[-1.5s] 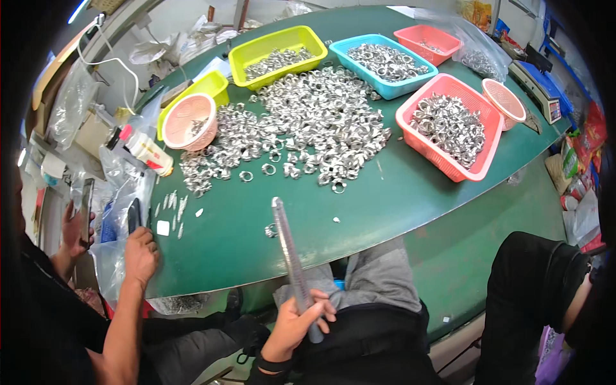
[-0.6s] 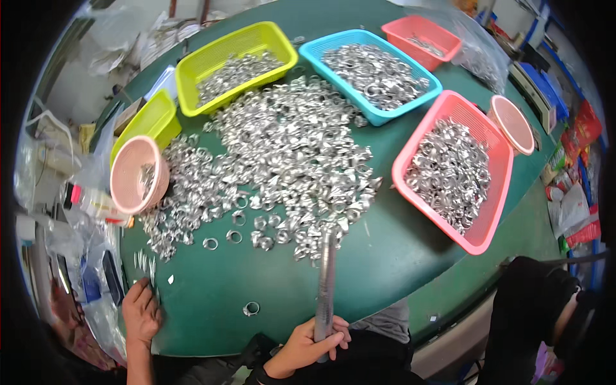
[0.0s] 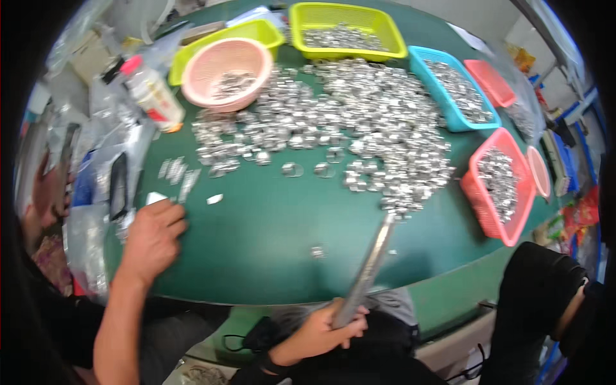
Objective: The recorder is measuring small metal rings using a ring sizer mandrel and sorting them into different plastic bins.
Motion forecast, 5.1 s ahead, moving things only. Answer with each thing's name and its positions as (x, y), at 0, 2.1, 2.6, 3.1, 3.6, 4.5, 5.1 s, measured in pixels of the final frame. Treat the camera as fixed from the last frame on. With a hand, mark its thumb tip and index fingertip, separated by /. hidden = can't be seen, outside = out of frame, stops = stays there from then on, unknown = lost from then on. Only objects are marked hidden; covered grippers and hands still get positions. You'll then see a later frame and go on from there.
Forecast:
metal ring sizer mandrel: (367, 272) hidden (543, 229) (466, 222) (469, 225) (456, 203) (426, 200)
silver metal ring: (317, 252) (317, 252) (317, 252) (317, 252) (327, 246) (345, 234) (359, 199)
left hand: (364, 323)/(369, 310) (203, 208)/(198, 211) (201, 224)/(191, 225) (299, 363)/(294, 334) (355, 243)/(359, 213) (346, 234)/(344, 208) (360, 213)/(360, 190)

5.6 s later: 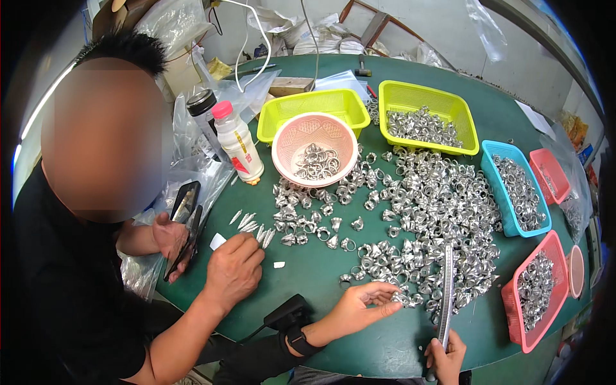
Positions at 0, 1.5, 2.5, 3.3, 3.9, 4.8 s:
metal ring sizer mandrel: (446, 313) hidden (396, 336) (398, 322) (396, 327) (391, 328)
silver metal ring: (398, 298) (384, 287) (372, 288) (396, 318) (368, 266) (375, 292)
left hand: (394, 306)/(398, 289) (376, 293)/(387, 280) (365, 295)/(377, 278) (391, 325)/(396, 311) (361, 272)/(369, 257) (370, 300)/(378, 284)
right hand: (432, 341)/(432, 337) outside/(403, 384) (405, 371)/(414, 347) (400, 360)/(408, 332) (401, 367)/(395, 351) (400, 368)/(416, 343)

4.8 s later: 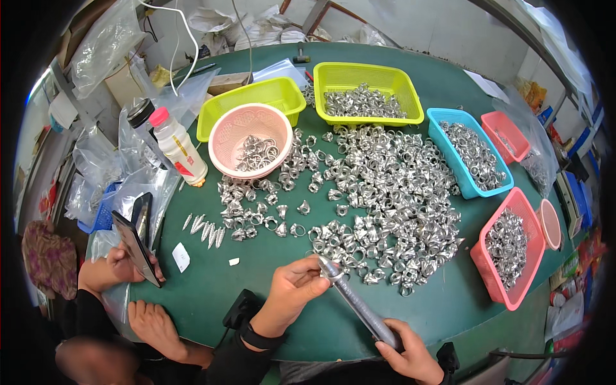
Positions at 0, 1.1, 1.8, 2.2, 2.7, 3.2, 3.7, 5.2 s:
metal ring sizer mandrel: (361, 308) (360, 298) (360, 295) (354, 359) (424, 333) (435, 297) (447, 293) (377, 321)
silver metal ring: (332, 274) (349, 286) (356, 298) (286, 249) hidden hidden hidden hidden
silver metal ring: hidden hidden hidden hidden hidden hidden (377, 279) (348, 283)
left hand: (327, 283)/(334, 266) (350, 297)/(355, 284) (354, 305)/(359, 291) (293, 261)/(292, 250) (427, 260)/(432, 233) (374, 294)/(377, 275) (375, 291)/(374, 272) (341, 294)/(340, 255)
right hand: (380, 347)/(390, 319) (368, 346)/(367, 317) (367, 343)/(365, 313) outside/(375, 364) (424, 365)/(428, 342) (427, 329)/(429, 312) (428, 331)/(439, 305) (388, 351)/(390, 327)

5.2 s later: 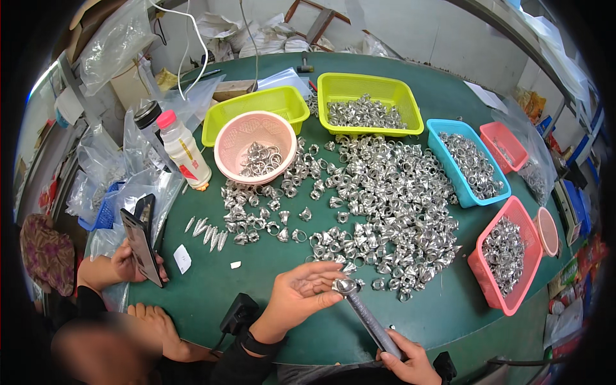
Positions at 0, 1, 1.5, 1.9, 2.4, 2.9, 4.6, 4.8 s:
metal ring sizer mandrel: (372, 325) (369, 308) (364, 318) (369, 306) (370, 312) (370, 307) (373, 312) (372, 315)
silver metal ring: (345, 286) (365, 305) (348, 291) (365, 302) (361, 295) (366, 304) (368, 310) (367, 313)
left hand: (338, 297)/(337, 259) (358, 312)/(363, 294) (343, 300)/(347, 284) (360, 311)/(361, 295) (357, 305)/(360, 288) (361, 311)/(362, 299) (362, 319)/(369, 304) (361, 319)/(366, 305)
right hand: (383, 354)/(386, 330) (377, 344)/(372, 320) (376, 351)/(371, 329) stops

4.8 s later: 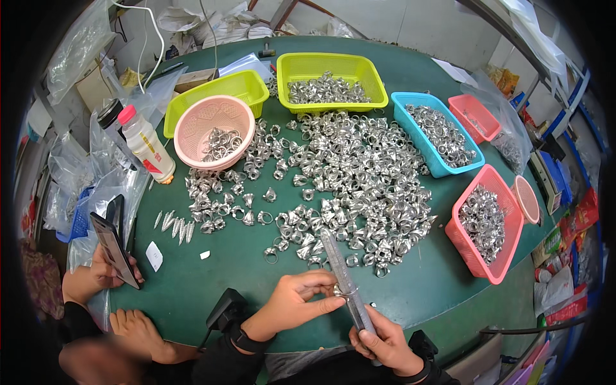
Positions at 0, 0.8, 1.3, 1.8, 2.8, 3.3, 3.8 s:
metal ring sizer mandrel: (350, 294) (350, 294) (348, 299) (392, 315) (376, 315) (363, 303) (361, 286)
silver metal ring: (345, 293) (343, 283) (335, 280) (346, 236) hidden hidden hidden
silver metal ring: hidden hidden hidden hidden (340, 273) (357, 299) (357, 285)
left hand: (338, 299)/(342, 283) (340, 290)/(344, 283) (334, 281)/(341, 286) (348, 247)/(341, 230) (339, 280)/(342, 263) (352, 312)/(362, 293) (350, 297)/(353, 278)
right hand: (362, 334)/(353, 306) (363, 332)/(354, 307) (363, 330)/(350, 308) (399, 340)/(392, 319) (395, 349)/(395, 321) (381, 340)/(375, 313) (375, 333)/(367, 308)

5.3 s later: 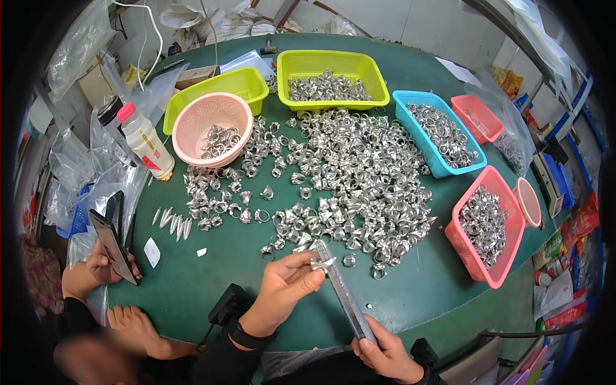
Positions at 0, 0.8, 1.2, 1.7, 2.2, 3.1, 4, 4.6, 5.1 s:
metal ring sizer mandrel: (346, 300) (353, 294) (353, 294) (357, 292) (356, 303) (395, 315) (379, 322) (363, 303) (340, 323)
silver metal ring: (321, 264) (349, 292) (349, 291) (356, 293) (354, 305) (363, 249) hidden hidden hidden
silver metal ring: hidden hidden hidden hidden hidden hidden (350, 258) (277, 251) (289, 285)
left hand: (322, 275)/(328, 257) (344, 301)/(350, 287) (343, 294)/(348, 283) (348, 305)/(354, 282) (348, 311)/(353, 294) (372, 264)/(368, 240) (360, 269)/(352, 253) (278, 263)/(276, 241) (286, 297)/(271, 248)
right hand: (363, 341)/(358, 317) (365, 339)/(361, 308) (363, 338)/(360, 311) (366, 338)/(364, 309) (363, 341)/(367, 311) (403, 349)/(398, 328) (388, 357)/(385, 343) (371, 334)/(370, 309) (364, 351)/(363, 323)

